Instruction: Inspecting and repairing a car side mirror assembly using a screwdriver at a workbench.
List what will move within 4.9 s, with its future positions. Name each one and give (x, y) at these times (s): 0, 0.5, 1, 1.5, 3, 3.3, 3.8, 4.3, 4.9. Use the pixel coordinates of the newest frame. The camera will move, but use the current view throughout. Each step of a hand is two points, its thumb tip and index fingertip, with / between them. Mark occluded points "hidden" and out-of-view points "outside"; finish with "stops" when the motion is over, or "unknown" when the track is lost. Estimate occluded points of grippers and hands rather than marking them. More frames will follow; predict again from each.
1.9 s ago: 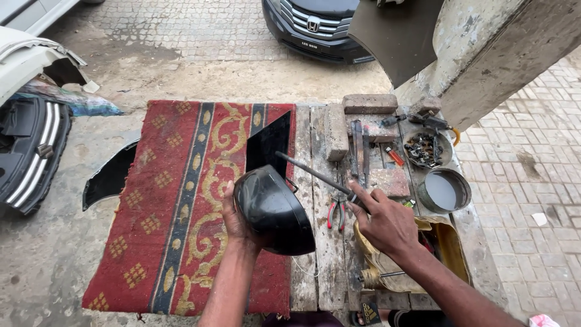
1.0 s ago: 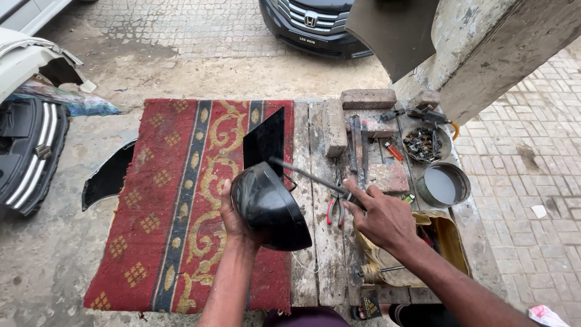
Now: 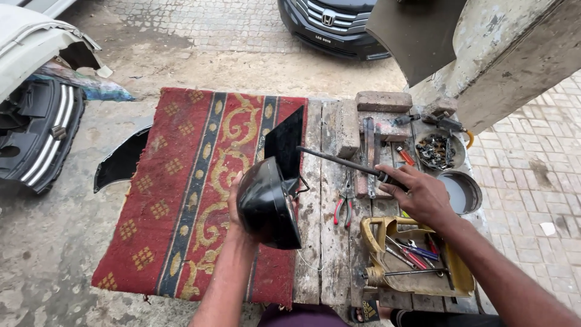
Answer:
black car side mirror assembly: (271, 190) (267, 191) (267, 189) (269, 184) (257, 187) (257, 189) (255, 187) (262, 182) (269, 187)
long metal file with dark handle: (352, 164) (353, 179) (355, 183) (352, 177) (350, 185) (347, 187) (353, 184) (351, 172) (354, 170)
left hand: (242, 170)/(279, 178) (244, 166)/(285, 181) (245, 166)/(288, 181) (244, 169)/(274, 162) (239, 167)/(260, 163) (242, 167)/(263, 163) (243, 168)/(264, 164) (247, 162)/(278, 157) (243, 172)/(274, 170)
right hand: (381, 189)/(378, 168) (383, 195)/(376, 177) (385, 200)/(379, 183) (384, 197)/(380, 178) (379, 202)/(373, 186) (376, 203)/(370, 186) (380, 201)/(374, 184) (381, 192)/(377, 174) (387, 188)/(382, 169)

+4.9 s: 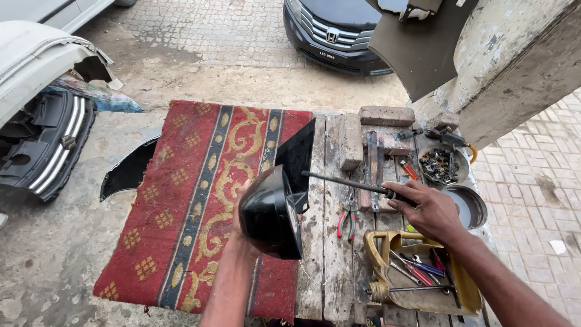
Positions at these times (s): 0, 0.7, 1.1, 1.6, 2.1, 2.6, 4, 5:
black car side mirror assembly: (273, 200) (275, 201) (286, 201) (278, 202) (295, 206) (304, 208) stops
long metal file with dark handle: (358, 184) (360, 184) (353, 193) (348, 200) (344, 190) (350, 184) (344, 172) (384, 166)
left hand: (248, 185)/(279, 183) (249, 184)/(282, 187) (250, 180)/(275, 180) (250, 183)/(275, 185) (256, 180)/(278, 181) (270, 178)/(277, 190) (283, 177)/(275, 186) (280, 180)/(270, 190)
right hand: (391, 203)/(386, 184) (390, 205)/(385, 185) (382, 214)/(378, 195) (381, 220)/(378, 202) (375, 214)/(373, 198) (378, 211)/(378, 195) (365, 204)/(370, 190) (389, 196)/(399, 189)

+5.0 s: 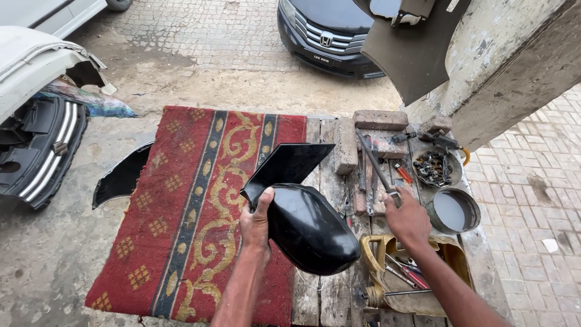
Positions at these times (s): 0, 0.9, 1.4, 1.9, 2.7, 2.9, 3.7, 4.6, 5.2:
black car side mirror assembly: (301, 215) (290, 181) (316, 169) (313, 164) (317, 165) (329, 161) (344, 167) (317, 152) (321, 154)
left hand: (276, 186)/(265, 196) (251, 166)/(266, 171) (254, 175)/(276, 177) (260, 174)/(260, 173) (271, 174)/(266, 170) (283, 190)/(271, 179) (343, 207)/(327, 178) (313, 182)/(299, 164) (310, 174)/(303, 163)
right hand: (384, 200)/(394, 193) (340, 163)/(319, 181) (368, 155)/(369, 169) (364, 144)/(363, 158) (368, 153)/(387, 144) (383, 136)/(383, 143) (369, 142)/(353, 151) (341, 151)/(333, 164) (351, 142)/(341, 157)

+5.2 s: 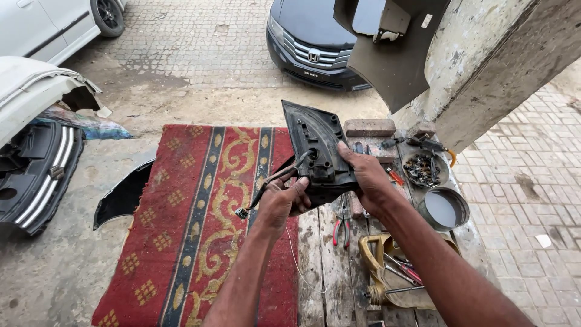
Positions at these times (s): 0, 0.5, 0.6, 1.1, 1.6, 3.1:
left hand: (308, 180)/(300, 171) (308, 174)/(304, 163) (309, 174)/(302, 165) (251, 175)/(265, 185) (260, 178)/(266, 181) (266, 175)/(255, 155)
right hand: (343, 149)/(335, 163) (327, 164)/(330, 172) (329, 164)/(332, 172) (365, 162)/(361, 162) (363, 154)/(353, 163) (350, 173)/(359, 158)

